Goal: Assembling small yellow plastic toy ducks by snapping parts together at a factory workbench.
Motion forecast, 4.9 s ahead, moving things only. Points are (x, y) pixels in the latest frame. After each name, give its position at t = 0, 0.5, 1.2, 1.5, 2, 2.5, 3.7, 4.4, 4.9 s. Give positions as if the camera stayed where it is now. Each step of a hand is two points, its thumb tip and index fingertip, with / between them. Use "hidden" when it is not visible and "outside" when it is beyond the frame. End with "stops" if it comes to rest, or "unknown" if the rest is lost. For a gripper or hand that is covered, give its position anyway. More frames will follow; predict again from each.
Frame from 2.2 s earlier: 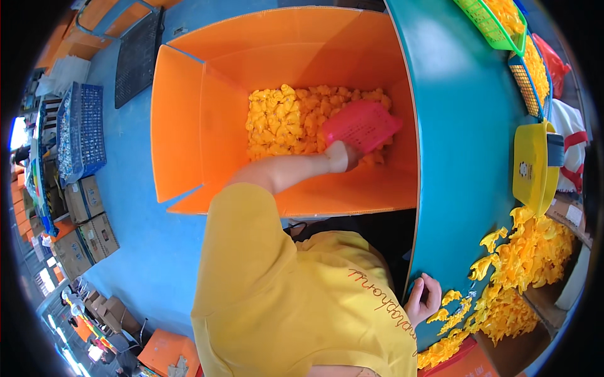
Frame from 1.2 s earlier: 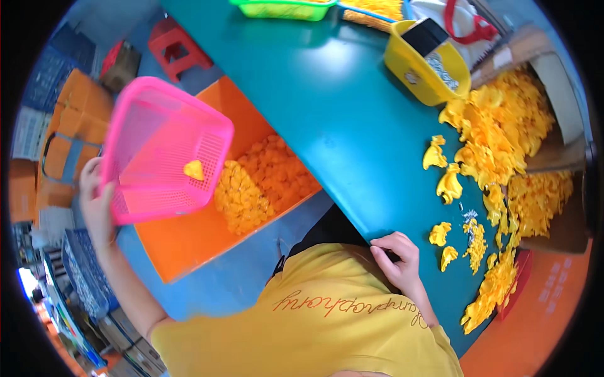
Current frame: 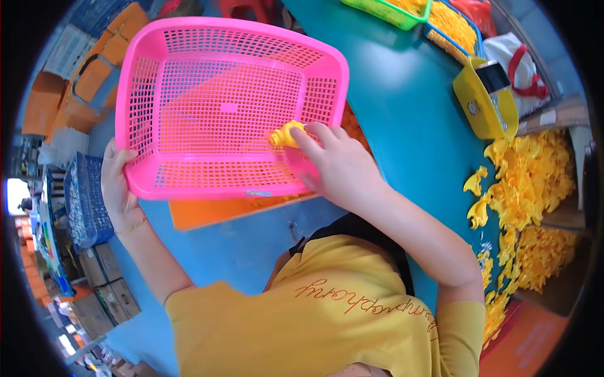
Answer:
pink plastic basket: (231, 108) (238, 113) (258, 145) (236, 128) (190, 70) (330, 58) (399, 86) stops
assembled yellow toy duck: (287, 135) (271, 149) hidden hidden hidden hidden hidden hidden hidden
yellow duck body half: (458, 277) (458, 277) (458, 277) (458, 277) (458, 277) (458, 277) (458, 277) (434, 292) (433, 295)
left hand: (131, 151)/(127, 146) (155, 155)/(150, 149) (250, 169)/(254, 164) (223, 154)/(226, 147) (78, 80)/(88, 65) (235, 61)/(243, 58) (440, 272)/(469, 269) (419, 301)/(434, 289) (414, 306)/(443, 287)
right hand: (303, 170)/(296, 135) (259, 166)/(269, 131) (394, 243)/(393, 219) (432, 258)/(438, 240) (450, 291)/(459, 285) (446, 301)/(450, 298) (441, 295)/(446, 292) (465, 273)/(465, 274) (444, 293)/(449, 292)

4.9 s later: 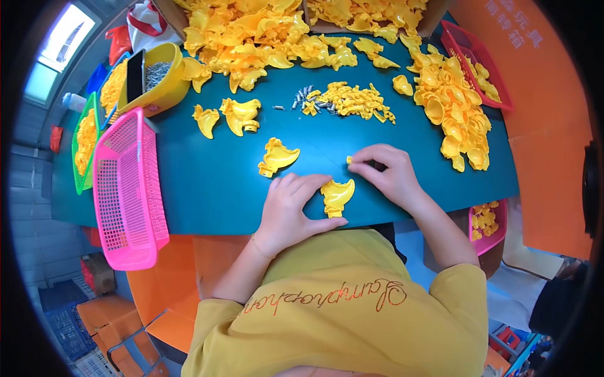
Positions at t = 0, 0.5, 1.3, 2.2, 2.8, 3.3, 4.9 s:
yellow duck body half: (336, 196) (336, 198) (338, 195) (338, 195) (338, 195) (332, 199) (328, 186)
small yellow plastic piece: (350, 160) (338, 183) hidden hidden hidden hidden hidden
left hand: (340, 224)/(329, 180) (341, 224)/(329, 182) (344, 222)/(331, 175) (338, 223)/(330, 173) (338, 225)/(326, 167) (335, 224)/(329, 180) (336, 211)/(319, 169)
right hand: (352, 170)/(355, 162) (341, 189)/(342, 183) (319, 111)/(321, 105) (350, 178)/(343, 172) (347, 178)/(333, 174) (328, 187)/(324, 170) (427, 134)/(424, 117)

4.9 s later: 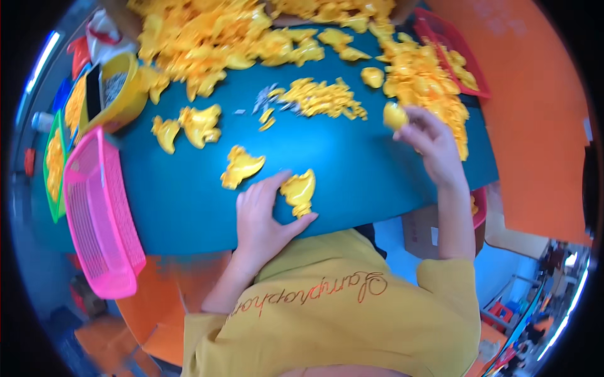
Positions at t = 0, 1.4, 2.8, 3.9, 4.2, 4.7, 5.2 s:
yellow oval belly piece: (394, 116) (297, 195) (290, 193) (290, 196) hidden hidden hidden
yellow duck body half: (352, 53) (352, 53) (330, 62) (334, 168) (298, 196) stops
right hand: (402, 130)/(399, 112) (300, 212)/(304, 201) (343, 71)/(323, 58) (343, 196)/(333, 150) (312, 227)/(300, 185) (314, 228)/(301, 186) (314, 217)/(307, 175)

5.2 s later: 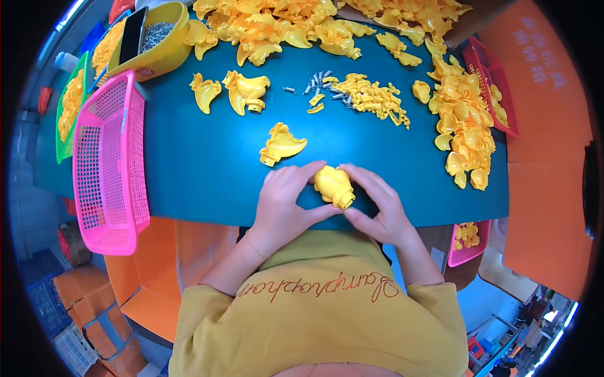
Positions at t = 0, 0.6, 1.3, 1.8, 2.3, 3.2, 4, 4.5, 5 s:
yellow duck body half: (334, 188) (335, 204) (334, 194) (78, 181) (121, 194) stops
yellow duck body half: (282, 144) (282, 144) (282, 144) (282, 144) (282, 144) (321, 187) stops
yellow duck body half: (334, 185) (337, 200) (336, 190) (78, 179) (121, 194) stops
small metal spring pin: hidden hidden hidden hidden hidden hidden hidden (347, 101) (335, 132)
left hand: (329, 208)/(325, 164) (333, 228)/(327, 183) (330, 209)/(331, 184) (85, 193)/(68, 182) (210, 162)/(196, 135) (330, 208)/(313, 166) (330, 218)/(310, 168) (326, 218)/(314, 170) (326, 217)/(319, 165)
right hand: (341, 210)/(344, 166) (337, 223)/(342, 180) (338, 204)/(336, 187) (370, 177)/(370, 166) (327, 115)/(313, 106) (335, 177)/(334, 169) (342, 185)/(333, 175) (352, 107)/(350, 98) (342, 137)/(340, 130)

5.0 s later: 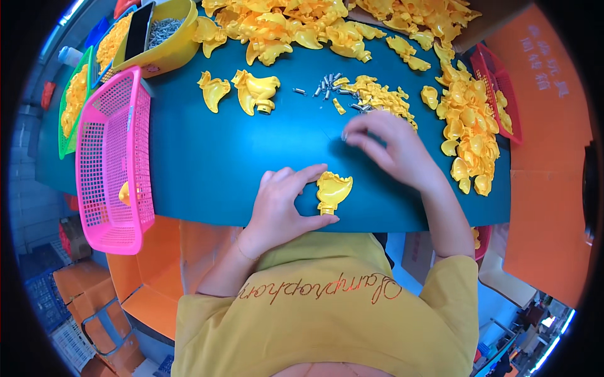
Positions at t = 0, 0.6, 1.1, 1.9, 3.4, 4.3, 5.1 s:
small metal spring pin: (344, 138) (332, 176) (327, 173) (323, 169) hidden hidden hidden
left hand: (333, 221)/(327, 169) (331, 224)/(326, 176) (333, 224)/(324, 169) (330, 222)/(330, 176) (343, 210)/(336, 168) stops
right hand: (351, 142)/(349, 135) (348, 182)/(336, 178) (344, 184)/(332, 180) (373, 139)/(373, 125) (342, 198)/(342, 181) (337, 197)/(342, 184) (333, 205)/(340, 197)

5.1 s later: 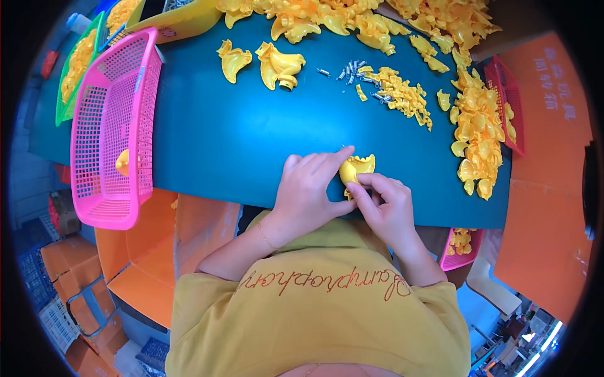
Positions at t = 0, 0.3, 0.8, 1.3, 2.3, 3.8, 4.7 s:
yellow duck body half: (359, 173) (352, 181) (349, 182) (347, 180) (345, 182) (345, 178) (350, 187)
yellow oval belly piece: (348, 172) (341, 178) (340, 179) (338, 176) (336, 179) (335, 175) hidden
yellow duck body half: (376, 37) (376, 37) (374, 38) (346, 92) (312, 118) stops
yellow duck body half: hidden hidden hidden (420, 61) (421, 62) (340, 130) (340, 130)
yellow duck body half: hidden hidden hidden (433, 47) (433, 47) (407, 165) (351, 182)
left hand: (351, 195)/(355, 150) (338, 209)/(351, 158) (346, 211)/(352, 157) (342, 207)/(348, 155) (341, 212)/(348, 158) (339, 209)/(343, 152) (339, 207)/(353, 154)
right hand: (345, 190)/(352, 183) (381, 156)/(382, 153) (379, 56)/(388, 41) (350, 114)/(342, 95) (434, 77)/(430, 69) (412, 168)/(422, 142) (347, 218)/(356, 171)

